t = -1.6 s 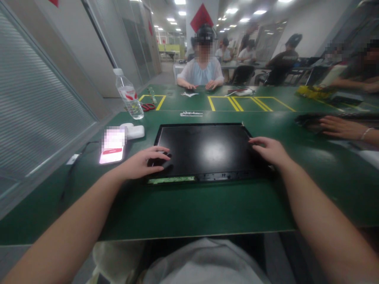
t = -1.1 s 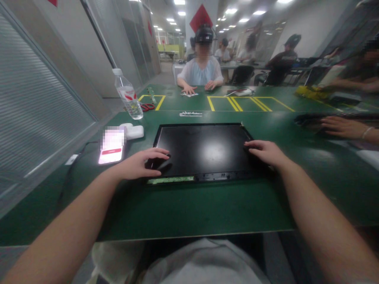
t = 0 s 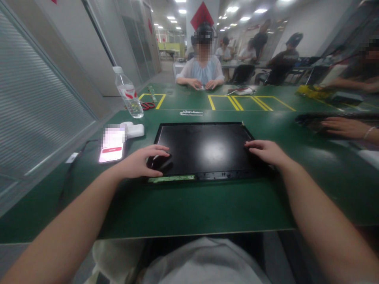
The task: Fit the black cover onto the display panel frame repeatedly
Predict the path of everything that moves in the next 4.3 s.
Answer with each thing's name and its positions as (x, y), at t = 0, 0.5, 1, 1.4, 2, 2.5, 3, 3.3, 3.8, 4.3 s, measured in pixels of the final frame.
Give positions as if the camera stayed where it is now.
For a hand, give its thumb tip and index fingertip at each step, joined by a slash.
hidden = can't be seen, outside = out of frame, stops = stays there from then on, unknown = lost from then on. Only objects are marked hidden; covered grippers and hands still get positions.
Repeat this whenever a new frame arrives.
left hand: (162, 174)/(169, 158) (162, 173)/(169, 158) (162, 152)/(158, 141) (156, 153)/(158, 148) (153, 147)/(153, 138) (154, 148)/(153, 139) (158, 148)/(157, 139) (157, 146)/(159, 137) (161, 151)/(162, 138) (162, 150)/(162, 138)
right hand: (249, 150)/(244, 148) (249, 150)/(244, 148) (261, 144)/(258, 141) (255, 148)/(254, 146) stops

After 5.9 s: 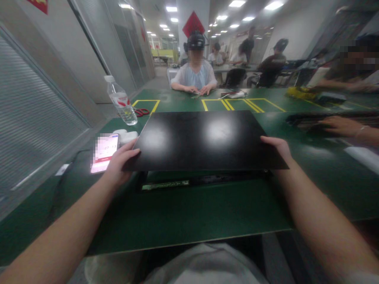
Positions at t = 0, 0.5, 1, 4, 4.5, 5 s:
flat black cover panel: (203, 139) (244, 123) (280, 124) (202, 145) (187, 144) (193, 148)
left hand: (142, 150)/(148, 141) (150, 155)/(150, 149) (153, 160)/(154, 152) (145, 151)/(149, 146) (136, 147)/(135, 142) (145, 151)/(145, 145)
right hand: (258, 139)/(251, 139) (276, 132)/(278, 128) (287, 133)/(294, 135) (256, 141)/(251, 140) (251, 142)/(248, 137) (253, 141)/(252, 137)

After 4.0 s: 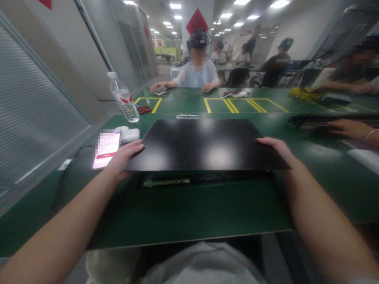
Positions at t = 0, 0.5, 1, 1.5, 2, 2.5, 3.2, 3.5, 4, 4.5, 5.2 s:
flat black cover panel: (204, 144) (189, 142) (194, 146) (196, 147) stops
left hand: (147, 149)/(150, 143) (138, 144)/(137, 139) (147, 148)/(147, 143) (152, 152)/(152, 146) (155, 152)/(154, 146) (155, 152)/(153, 147) (156, 152)/(153, 147) (155, 152)/(153, 147) (153, 151)/(153, 147) (152, 151)/(153, 146) (154, 154)/(153, 146)
right hand: (257, 141)/(253, 140) (253, 142)/(250, 137) (255, 141)/(254, 136) (254, 145)/(252, 139) (255, 145)/(253, 140) (253, 145)/(252, 141) stops

